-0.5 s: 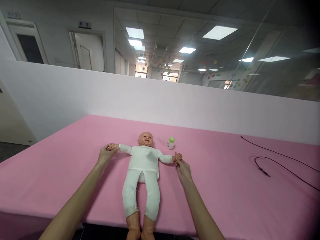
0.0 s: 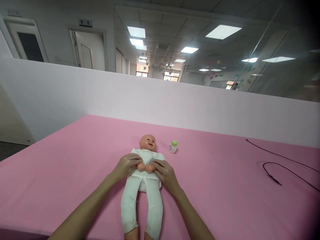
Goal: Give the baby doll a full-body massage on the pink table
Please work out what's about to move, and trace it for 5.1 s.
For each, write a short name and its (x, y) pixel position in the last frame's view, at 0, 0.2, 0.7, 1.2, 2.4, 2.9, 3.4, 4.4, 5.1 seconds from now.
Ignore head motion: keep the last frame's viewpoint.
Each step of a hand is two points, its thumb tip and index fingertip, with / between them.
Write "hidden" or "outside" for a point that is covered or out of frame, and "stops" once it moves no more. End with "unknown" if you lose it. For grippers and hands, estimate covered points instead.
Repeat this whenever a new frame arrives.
left hand: (140, 163)/(144, 163) (139, 164)/(143, 164) (119, 145)/(117, 147) (137, 163)/(141, 162) (129, 156)/(131, 151) (125, 152)/(124, 151) (134, 162)/(136, 157) (133, 159)/(134, 155) (138, 165)/(143, 164)
right hand: (155, 167)/(151, 163) (154, 168)/(149, 166) (176, 154)/(176, 153) (158, 167)/(154, 162) (171, 159)/(171, 153) (171, 159)/(172, 153) (161, 166)/(160, 159) (163, 164)/(163, 158) (155, 172)/(153, 167)

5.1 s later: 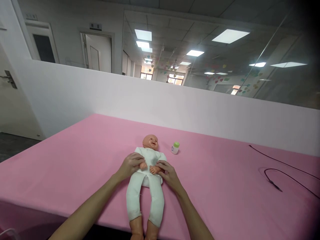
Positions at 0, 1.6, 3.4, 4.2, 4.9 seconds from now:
left hand: (142, 163)/(146, 162) (118, 147)/(115, 145) unknown

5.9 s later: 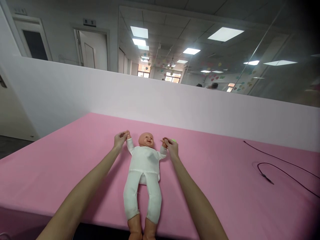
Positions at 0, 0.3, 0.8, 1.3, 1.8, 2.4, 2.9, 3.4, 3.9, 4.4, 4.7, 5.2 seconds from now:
left hand: (129, 133)/(128, 134) (137, 139)/(133, 139) (129, 158)/(131, 156) (135, 141)/(134, 139) (136, 136)/(133, 139) (130, 165)/(132, 163) (136, 139)/(132, 141) (126, 172)/(128, 169) (137, 134)/(136, 135) (133, 137)/(132, 140) (125, 174)/(128, 169) (136, 136)/(134, 140)
right hand: (164, 139)/(163, 139) (160, 144)/(161, 145) (163, 163)/(161, 159) (164, 147)/(163, 145) (160, 143)/(160, 145) (165, 168)/(162, 164) (158, 145)/(160, 146) (167, 179)/(163, 175) (161, 140)/(160, 143) (160, 144)/(159, 144) (167, 176)/(162, 172) (160, 142)/(160, 144)

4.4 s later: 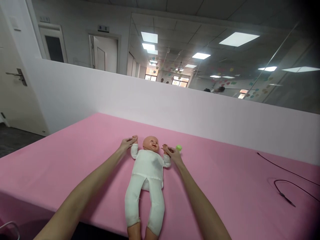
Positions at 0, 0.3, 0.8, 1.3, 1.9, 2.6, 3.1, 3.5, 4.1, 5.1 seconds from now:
left hand: (137, 140)/(136, 143) (127, 177)/(131, 173) (140, 139)/(138, 143) (137, 149)/(137, 148) (128, 158)/(129, 156) (124, 144)/(124, 140) (164, 139)/(174, 146) (165, 137)/(176, 142) (140, 140)/(151, 135) (154, 163)/(151, 152)
right hand: (164, 149)/(163, 149) (170, 184)/(166, 179) (165, 147)/(164, 149) (165, 157)/(163, 154) (171, 172)/(171, 167) (185, 162)/(187, 166) (181, 154)/(180, 146) (173, 150)/(175, 143) (128, 168)/(137, 145) (149, 163)/(150, 152)

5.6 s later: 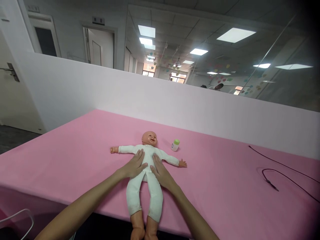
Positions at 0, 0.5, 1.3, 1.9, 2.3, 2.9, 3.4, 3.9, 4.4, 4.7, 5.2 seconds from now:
left hand: (149, 163)/(146, 152) (152, 153)/(148, 145) (155, 161)/(151, 149) (144, 161)/(140, 151) (157, 162)/(151, 150) (146, 154)/(139, 146) (134, 190)/(137, 181) unknown
right hand: (151, 165)/(152, 154) (149, 155)/(150, 145) (148, 159)/(149, 149) (153, 164)/(157, 154) (147, 160)/(148, 149) (155, 155)/(159, 150) (171, 163)/(167, 164) (179, 160)/(182, 163) (182, 156)/(181, 159) (167, 141)/(168, 148) (170, 141)/(173, 145)

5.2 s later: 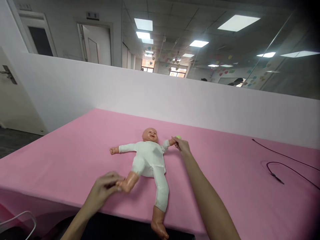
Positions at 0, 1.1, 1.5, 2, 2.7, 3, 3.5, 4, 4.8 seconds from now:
left hand: (124, 186)/(126, 183) (125, 188)/(126, 184) (119, 196)/(120, 191) (138, 161)/(139, 157) (129, 177)/(130, 171) (143, 158)/(143, 154) (122, 217)/(126, 211) (146, 157)/(146, 153) (134, 171)/(135, 165)
right hand: (171, 138)/(175, 142) (173, 140)/(176, 144) (178, 141)/(178, 143) (166, 142)/(165, 145) (171, 141)/(171, 145) (160, 148)/(162, 155) (179, 146)/(182, 152) (156, 150)/(158, 156) (166, 145)/(165, 148)

